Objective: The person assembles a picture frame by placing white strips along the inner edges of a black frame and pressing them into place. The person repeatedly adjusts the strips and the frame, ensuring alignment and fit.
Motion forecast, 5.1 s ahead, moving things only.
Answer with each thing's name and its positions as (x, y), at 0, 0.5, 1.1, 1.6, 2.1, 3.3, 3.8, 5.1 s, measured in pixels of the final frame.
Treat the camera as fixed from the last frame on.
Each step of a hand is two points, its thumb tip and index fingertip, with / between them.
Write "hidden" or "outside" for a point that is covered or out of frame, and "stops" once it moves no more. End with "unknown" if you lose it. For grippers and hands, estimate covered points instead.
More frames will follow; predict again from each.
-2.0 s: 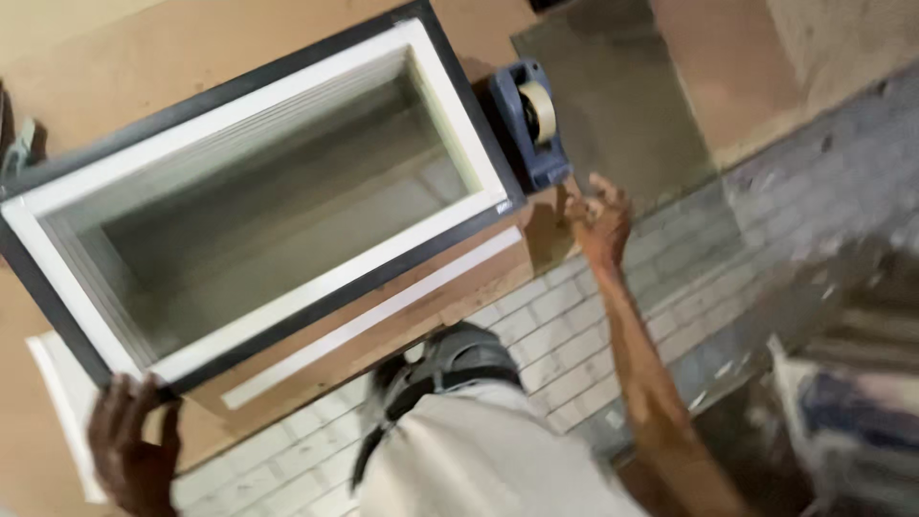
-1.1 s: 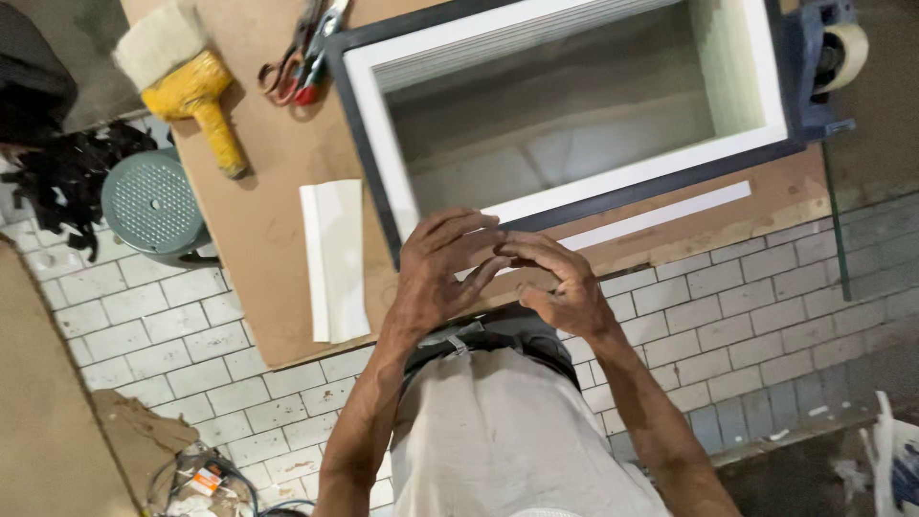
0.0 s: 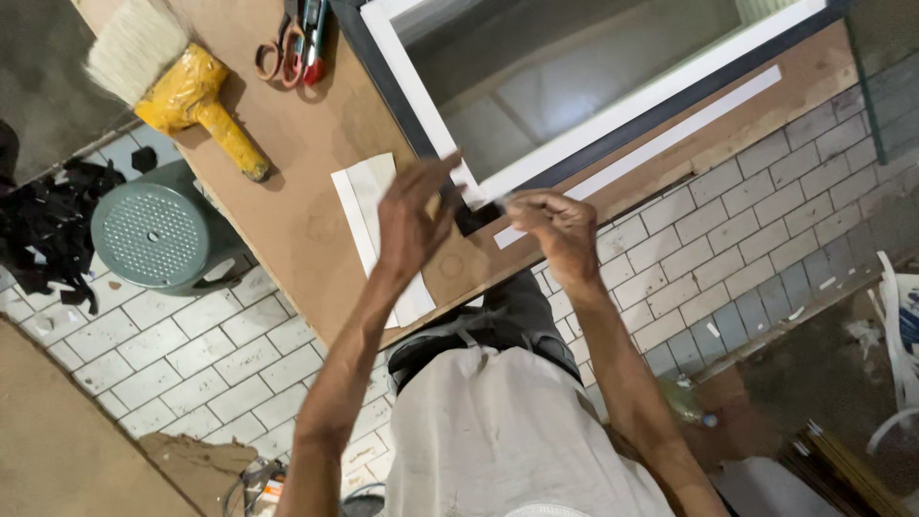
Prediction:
left hand: (463, 194)/(464, 168) (462, 196)/(467, 178) (476, 190)/(488, 193) (447, 189)/(481, 163) (477, 195)/(485, 162) (481, 210)/(481, 151) (484, 216)/(487, 176) (436, 246)/(436, 233)
right hand: (517, 208)/(511, 201) (517, 232)/(509, 215) (526, 246)/(516, 227) (520, 240)/(499, 223) (525, 236)/(502, 221) (581, 281)/(566, 269) (582, 270)/(572, 260) (728, 71)/(766, 18)

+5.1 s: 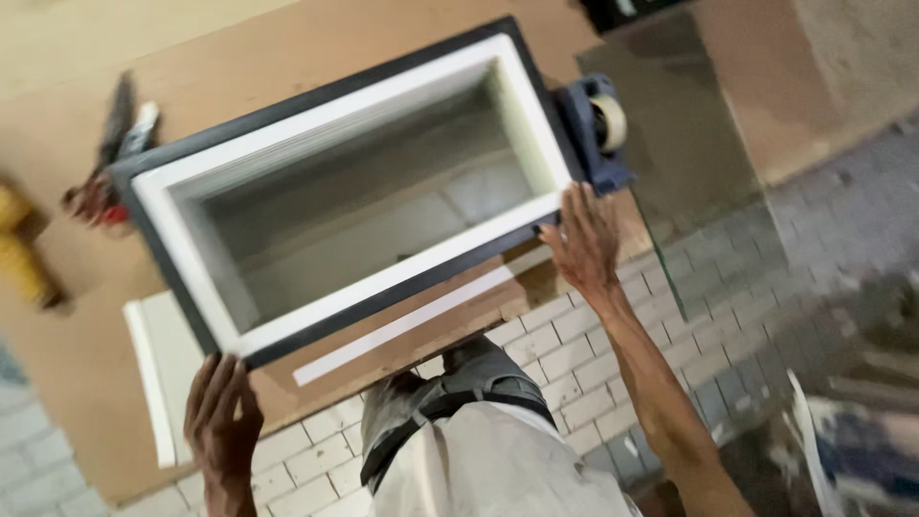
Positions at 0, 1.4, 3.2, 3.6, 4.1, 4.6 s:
black rectangular picture frame: hidden hidden (637, 335) (708, 413) (520, 264) (362, 182)
left hand: (239, 377)/(239, 364) (191, 342)/(161, 340) (611, 351)/(606, 347) (615, 422)/(614, 412) (324, 359)/(312, 342) (215, 300)/(186, 285)
right hand: (543, 228)/(569, 189) (597, 201)/(618, 179) (650, 462)/(643, 459) (727, 465)/(724, 464) (724, 312)/(727, 299) (556, 139)/(560, 118)

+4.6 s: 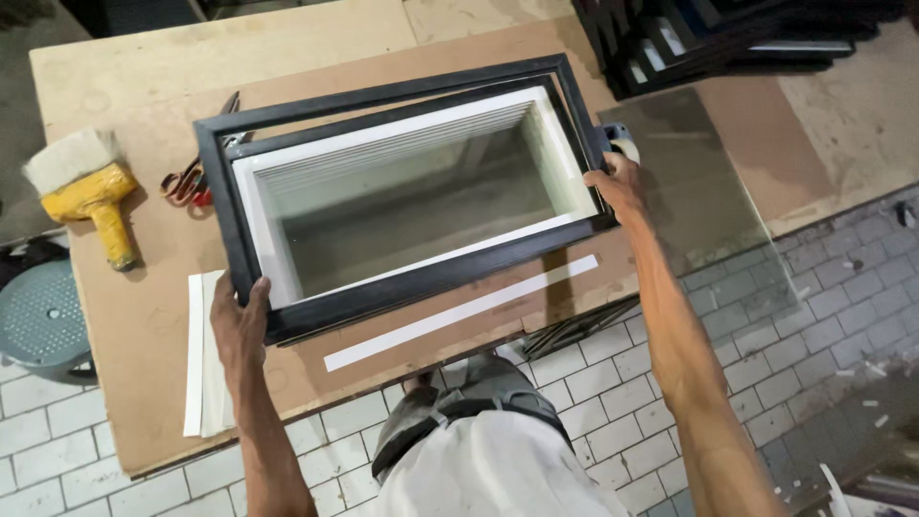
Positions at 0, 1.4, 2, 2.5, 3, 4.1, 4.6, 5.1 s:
left hand: (265, 283)/(242, 268) (215, 338)/(224, 303) (206, 351)/(248, 341) (158, 321)/(212, 290) (193, 129)/(236, 126) (239, 159)/(237, 142) (248, 155)/(243, 137) (161, 198)/(143, 182)
right hand: (579, 174)/(583, 159) (633, 202)/(607, 180) (641, 213)/(621, 192) (640, 216)/(614, 191) (643, 222)/(621, 202) (592, 217)/(606, 206) (590, 213)/(599, 202) (659, 307)/(659, 306)

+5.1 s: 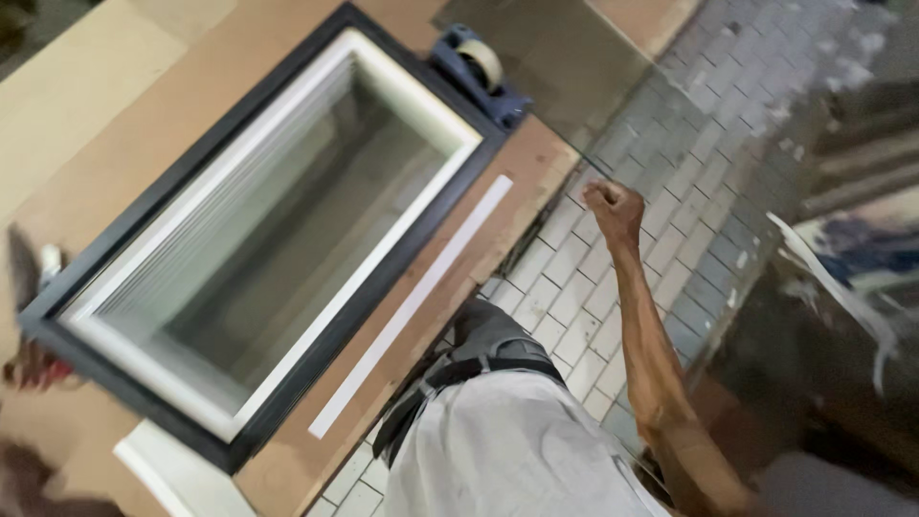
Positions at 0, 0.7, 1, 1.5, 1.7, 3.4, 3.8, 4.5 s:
clear glass pane: (582, 79) (570, 91) (558, 94) (562, 106) (566, 92) (672, 73) (716, 53) (323, 214)
left hand: (12, 403)/outside (456, 319)/(457, 313) (498, 255)/(496, 248) (531, 255)/(527, 245) (506, 257)/(500, 251) unknown
right hand: (586, 186)/(586, 183) (640, 177)/(649, 178) (642, 188)/(645, 191) (652, 190)/(652, 197) (671, 175)/(668, 186) (812, 245)/(805, 253) (778, 199)/(768, 209) (454, 84)/(437, 55)

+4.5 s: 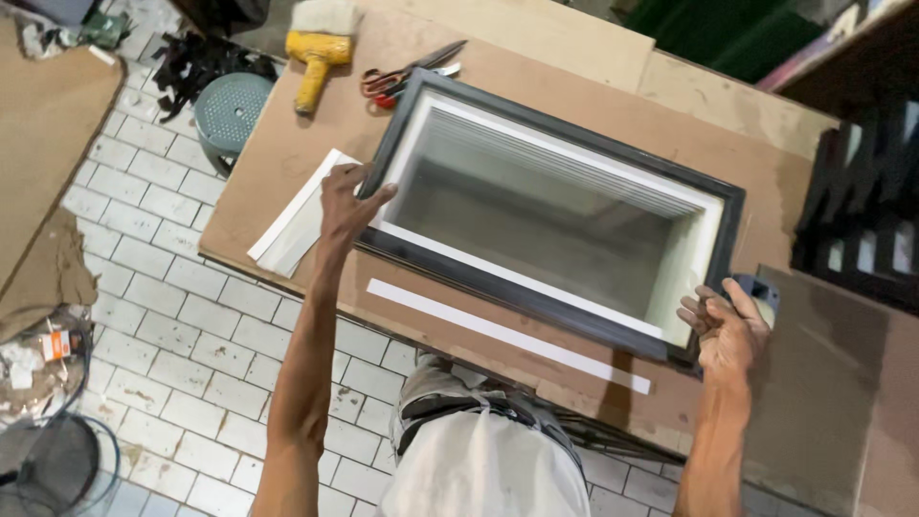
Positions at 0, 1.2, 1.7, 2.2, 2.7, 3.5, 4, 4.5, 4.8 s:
clear glass pane: (546, 233) (544, 221) (523, 214) (525, 209) (527, 206) (535, 208) stops
left hand: (395, 190)/(372, 165) (389, 180)/(378, 173) (366, 181)/(362, 171) (377, 181)/(353, 170) (376, 181)/(352, 166) (377, 186)/(367, 176) (381, 178)/(389, 188) (354, 179)/(369, 170) (366, 181)/(354, 174)
right hand: (713, 307)/(729, 283) (710, 295)/(725, 276) (689, 304)/(712, 282) (665, 345)/(696, 310) (667, 339)/(713, 312) (589, 204)/(648, 180) (410, 174)/(431, 115) (369, 306)/(377, 245) (605, 353)/(635, 333)

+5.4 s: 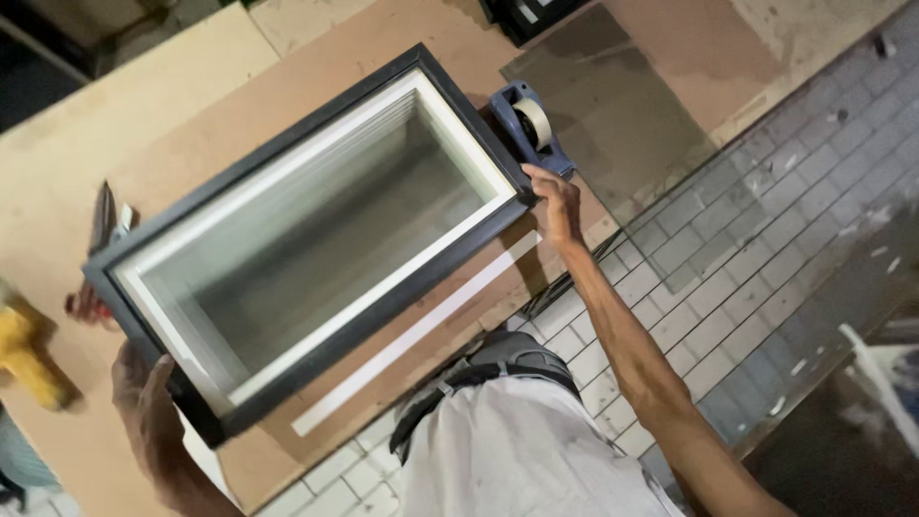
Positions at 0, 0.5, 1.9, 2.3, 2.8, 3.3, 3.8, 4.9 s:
long white strip: (419, 332) (419, 332) (419, 332) (419, 332) (424, 327) (417, 334) (420, 330) (299, 185)
left hand: (164, 356)/(135, 334) (121, 266)/(92, 225) (439, 422)/(447, 401) (414, 442)/(410, 430) (389, 365)/(379, 349) (393, 364)/(385, 355) (391, 372)/(390, 362) (215, 282)/(187, 271)
right hand: (540, 178)/(527, 165) (549, 175)/(538, 157) (525, 353)/(514, 351) (573, 342)/(563, 332) (531, 250)/(521, 234) (536, 250)/(532, 237) (542, 255)/(541, 251) (481, 102)/(484, 77)

